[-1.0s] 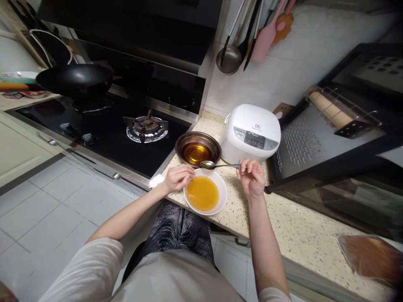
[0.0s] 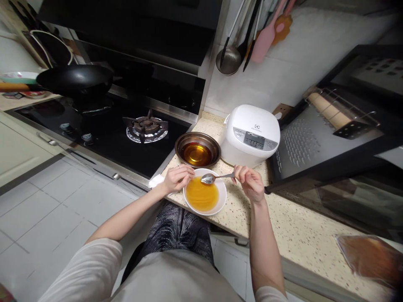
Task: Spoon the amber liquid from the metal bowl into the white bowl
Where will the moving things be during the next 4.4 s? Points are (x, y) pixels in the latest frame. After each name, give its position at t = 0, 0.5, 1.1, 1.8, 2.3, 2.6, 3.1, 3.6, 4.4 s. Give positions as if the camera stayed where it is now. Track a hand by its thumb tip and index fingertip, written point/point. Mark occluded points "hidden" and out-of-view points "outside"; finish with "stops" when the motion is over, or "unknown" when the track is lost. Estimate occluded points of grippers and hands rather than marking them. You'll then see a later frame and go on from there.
metal spoon: (220, 177) (220, 177) (216, 159) (210, 162) (208, 160) (211, 158) (217, 159) (220, 167) (221, 177)
right hand: (249, 173)/(243, 185) (252, 168)/(245, 178) (235, 160)/(231, 167) (223, 160)/(219, 167) (228, 160)/(225, 168) (234, 160)/(230, 167) (249, 161)/(243, 169) (259, 163)/(251, 173) (248, 170)/(242, 180)

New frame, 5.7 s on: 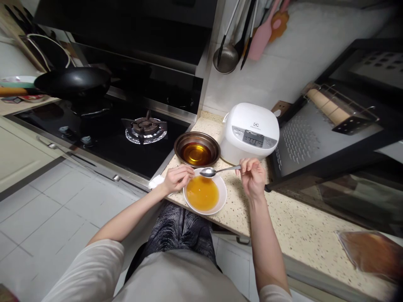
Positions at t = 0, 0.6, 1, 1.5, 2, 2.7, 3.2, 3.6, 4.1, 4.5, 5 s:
metal spoon: (220, 170) (210, 160) (209, 160) (209, 159) (207, 160) (216, 158) (220, 165) (220, 174) (221, 175) (218, 168) (211, 159)
right hand: (258, 162)/(249, 172) (225, 160)/(221, 165) (219, 161)/(216, 162) (219, 161)/(216, 165) (226, 160)/(221, 167) (244, 160)/(239, 168) (257, 163)/(250, 173) (252, 167)/(246, 179) (252, 171)/(246, 183) (253, 157)/(247, 170) (230, 160)/(224, 168)

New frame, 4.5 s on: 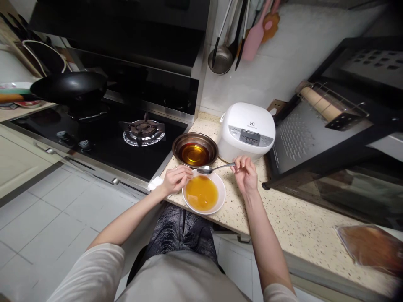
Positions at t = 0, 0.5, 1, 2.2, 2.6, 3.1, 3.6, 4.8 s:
metal spoon: (216, 168) (209, 159) (207, 161) (212, 158) (218, 161) (219, 168) (220, 173) (208, 158)
right hand: (250, 156)/(244, 168) (227, 160)/(222, 168) (221, 160)/(216, 168) (240, 157)/(236, 166) (252, 157)/(246, 168) (252, 159)/(246, 172) (250, 167)/(245, 179) (226, 158)/(221, 166)

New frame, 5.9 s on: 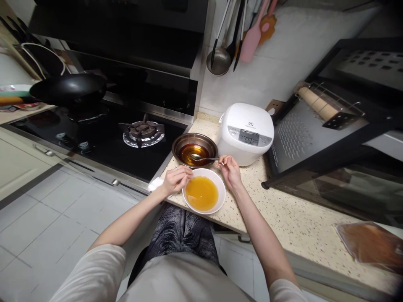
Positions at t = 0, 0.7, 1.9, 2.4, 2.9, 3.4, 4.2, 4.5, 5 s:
metal spoon: (207, 159) (215, 160) (220, 173) (217, 171) (212, 156) (207, 159) (206, 160) (211, 159) (217, 167)
right hand: (229, 157)/(226, 165) (247, 156)/(242, 166) (249, 167)/(243, 179) (251, 160)/(245, 171) (232, 158)/(227, 165) (223, 158)/(219, 166) (228, 157)/(224, 165) (238, 157)/(233, 165) (252, 159)/(245, 170)

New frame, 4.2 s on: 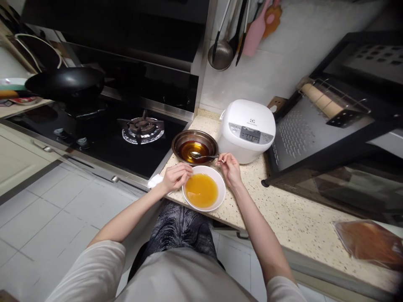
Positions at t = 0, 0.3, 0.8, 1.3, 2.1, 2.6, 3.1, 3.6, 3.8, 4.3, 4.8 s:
metal spoon: (207, 157) (211, 157) (217, 164) (219, 170) (217, 159) (209, 156) (207, 158) (205, 158) (206, 157) (215, 158) (218, 165)
right hand: (229, 154)/(225, 163) (239, 154)/(234, 163) (253, 156)/(246, 167) (249, 165)/(242, 175) (251, 155)/(243, 165) (226, 157)/(221, 165) (222, 157)/(217, 165) (225, 156)/(221, 164) (229, 155)/(225, 164) (245, 156)/(239, 165) (255, 158)/(247, 170)

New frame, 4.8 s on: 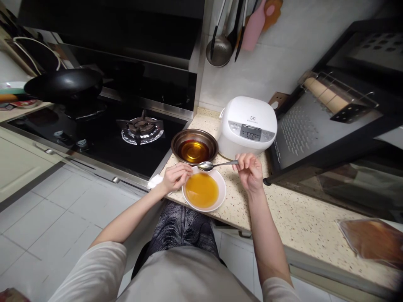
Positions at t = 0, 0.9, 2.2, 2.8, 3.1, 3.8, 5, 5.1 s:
metal spoon: (217, 164) (217, 168) (205, 158) (207, 157) (214, 157) (219, 168) (206, 155) (205, 156)
right hand: (255, 157)/(247, 170) (252, 158)/(244, 169) (222, 156)/(218, 164) (233, 154)/(229, 163) (244, 153)/(239, 164) (255, 161)/(247, 173) (228, 151)/(225, 159) (225, 152)/(222, 160)

